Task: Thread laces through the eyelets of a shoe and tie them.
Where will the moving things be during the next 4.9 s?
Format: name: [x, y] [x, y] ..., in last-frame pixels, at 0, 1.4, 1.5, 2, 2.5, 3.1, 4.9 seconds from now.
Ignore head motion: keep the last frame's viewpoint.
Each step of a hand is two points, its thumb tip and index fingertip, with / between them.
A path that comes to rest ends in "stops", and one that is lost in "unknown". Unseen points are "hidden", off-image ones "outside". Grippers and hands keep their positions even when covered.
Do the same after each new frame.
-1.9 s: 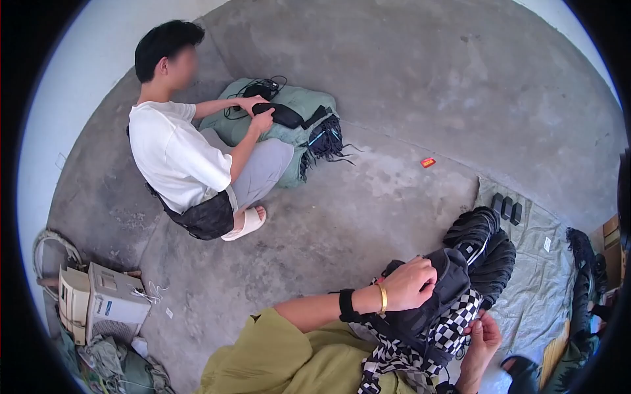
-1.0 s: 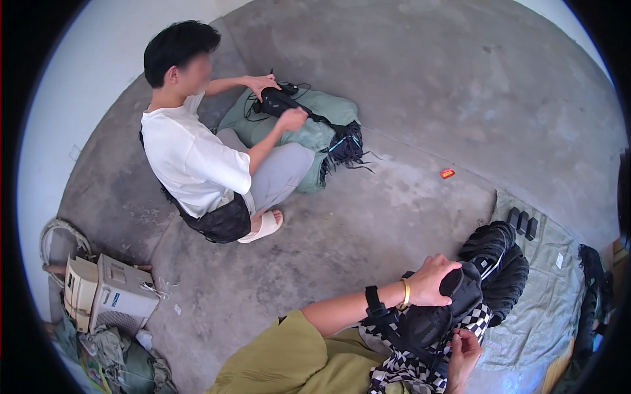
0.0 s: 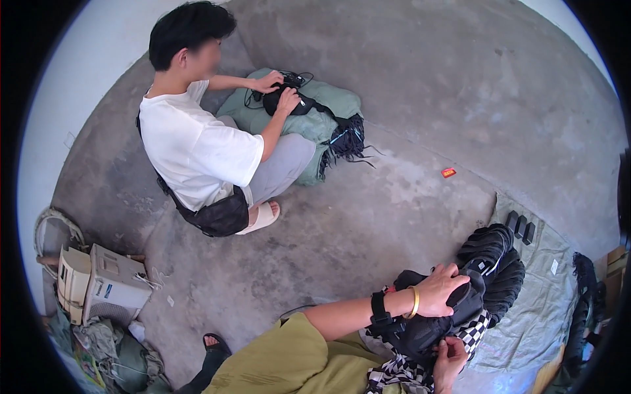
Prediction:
dark gray sneaker: [444, 317] [447, 313] [447, 313] [447, 313] [446, 314] [447, 313] [455, 308]
left hand: [446, 311]/[466, 277] [442, 317]/[448, 297] stops

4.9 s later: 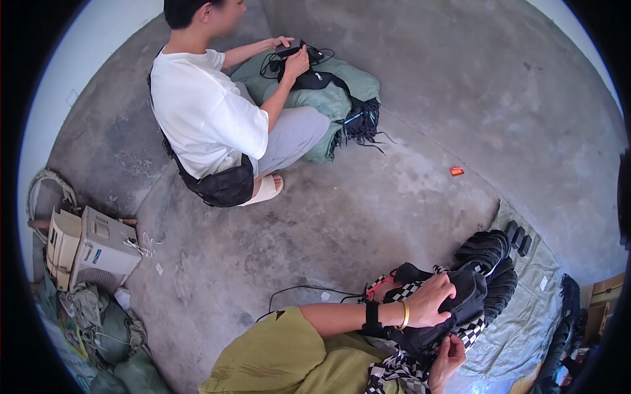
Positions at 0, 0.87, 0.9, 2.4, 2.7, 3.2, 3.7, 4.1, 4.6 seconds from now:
dark flat shoelace: hidden hidden hidden [431, 322] [436, 323] [445, 324] [442, 315] [442, 313] [451, 313]
left hand: [445, 313]/[450, 295] [444, 314]/[450, 296] [445, 314]/[449, 296] outside [465, 318]/[464, 314] [430, 321]/[436, 310] [431, 309]/[435, 303] [437, 299]/[444, 295] [451, 297]/[457, 294]

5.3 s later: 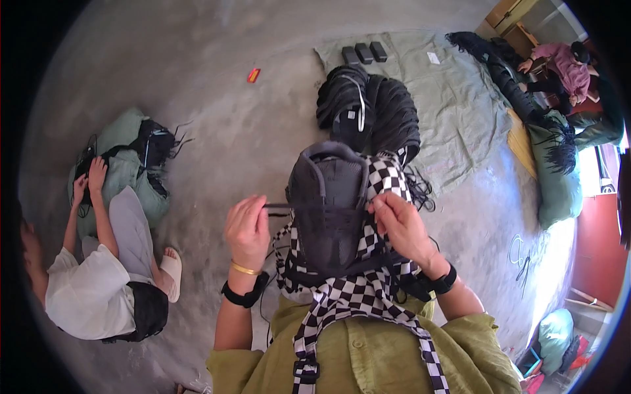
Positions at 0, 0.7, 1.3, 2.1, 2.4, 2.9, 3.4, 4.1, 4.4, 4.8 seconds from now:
dark flat shoelace: [320, 212] [312, 213] [323, 217] [328, 217] [337, 214] [322, 216] [326, 211] [331, 220] [337, 221] [337, 216]
left hand: [263, 209]/[264, 198] [192, 240]/[192, 234] [165, 275]/[165, 271] [298, 193]/[298, 187] [320, 200]/[321, 196] [312, 207]/[305, 203] [308, 203]/[314, 195] [306, 208]/[304, 204] [326, 191]/[322, 191] [318, 186]/[321, 180]
right hand: [373, 205]/[371, 211] [364, 210]/[369, 211] [370, 214]/[367, 202] [357, 212]/[348, 202] [351, 206]/[339, 190] [342, 212]/[326, 193] [350, 212]/[337, 194] [350, 209]/[358, 204] [338, 165]/[336, 175] [342, 181]/[332, 177]

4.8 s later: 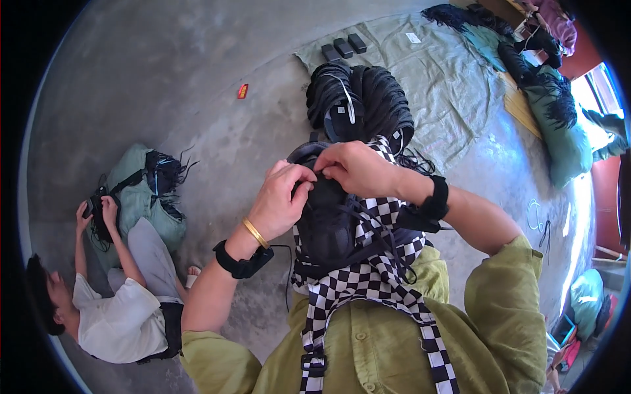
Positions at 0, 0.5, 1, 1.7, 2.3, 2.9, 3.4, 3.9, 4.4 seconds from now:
dark flat shoelace: [330, 208] [333, 209] [333, 212] [328, 215] [328, 210] [326, 206] [327, 206] [322, 197] [333, 198]
left hand: [307, 182]/[309, 176] [308, 186]/[310, 180] [307, 198]/[307, 195] [314, 202]/[315, 198] [315, 202]/[317, 197] [317, 202]/[314, 199] [316, 199]/[317, 192] [260, 200]/[256, 193] [316, 212]/[308, 204]
right hand: [329, 174]/[320, 172] [323, 164]/[321, 159] [353, 189]/[350, 184] [347, 198]/[347, 192] [338, 197]/[341, 193] [339, 194]/[326, 188] [343, 202]/[339, 198] [401, 195]/[397, 186] [384, 190]/[378, 175]

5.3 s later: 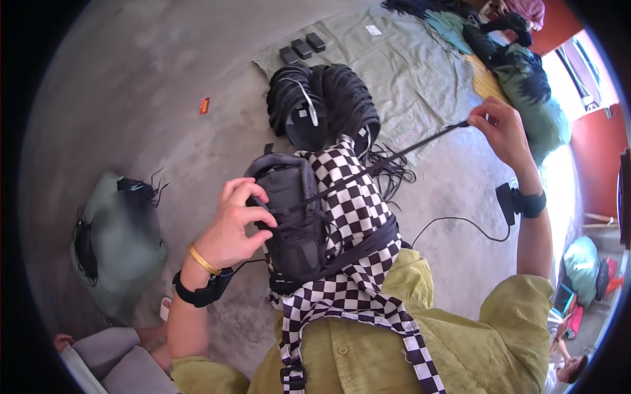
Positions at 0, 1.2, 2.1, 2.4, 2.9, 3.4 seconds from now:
dark flat shoelace: [306, 203] [282, 214] [289, 222] [293, 223] stops
left hand: [266, 237]/[269, 228] [157, 232]/[152, 231] [269, 218]/[269, 210] [271, 217]/[269, 213] stops
right hand: [470, 119]/[476, 117] [350, 231]/[338, 223] [306, 209]/[307, 204] [316, 203]/[309, 194] [310, 206]/[311, 197] [304, 207]/[310, 199]

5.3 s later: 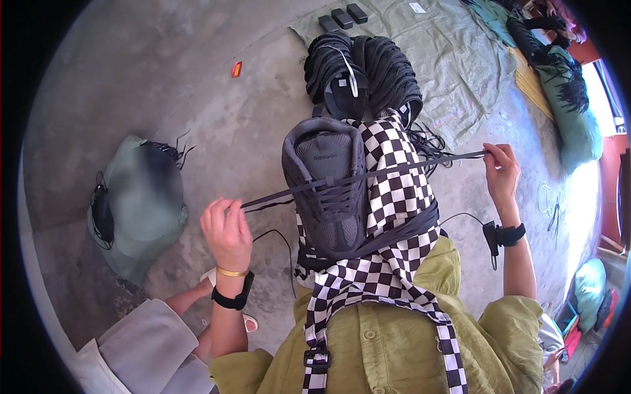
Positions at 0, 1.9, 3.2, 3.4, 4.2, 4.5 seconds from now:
dark flat shoelace: [332, 186] [340, 172] [325, 193] [331, 193] [326, 200] [323, 198]
left hand: [240, 212]/[239, 202] [207, 252]/[207, 252] [265, 194]/[260, 189] [305, 189]/[299, 184] [299, 187]/[305, 188] [286, 187]/[291, 179]
right hand: [488, 154]/[485, 145] [519, 153]/[521, 152] [375, 183]/[366, 179] [379, 179]/[369, 177] [364, 175]/[358, 169] [361, 170]/[353, 170]

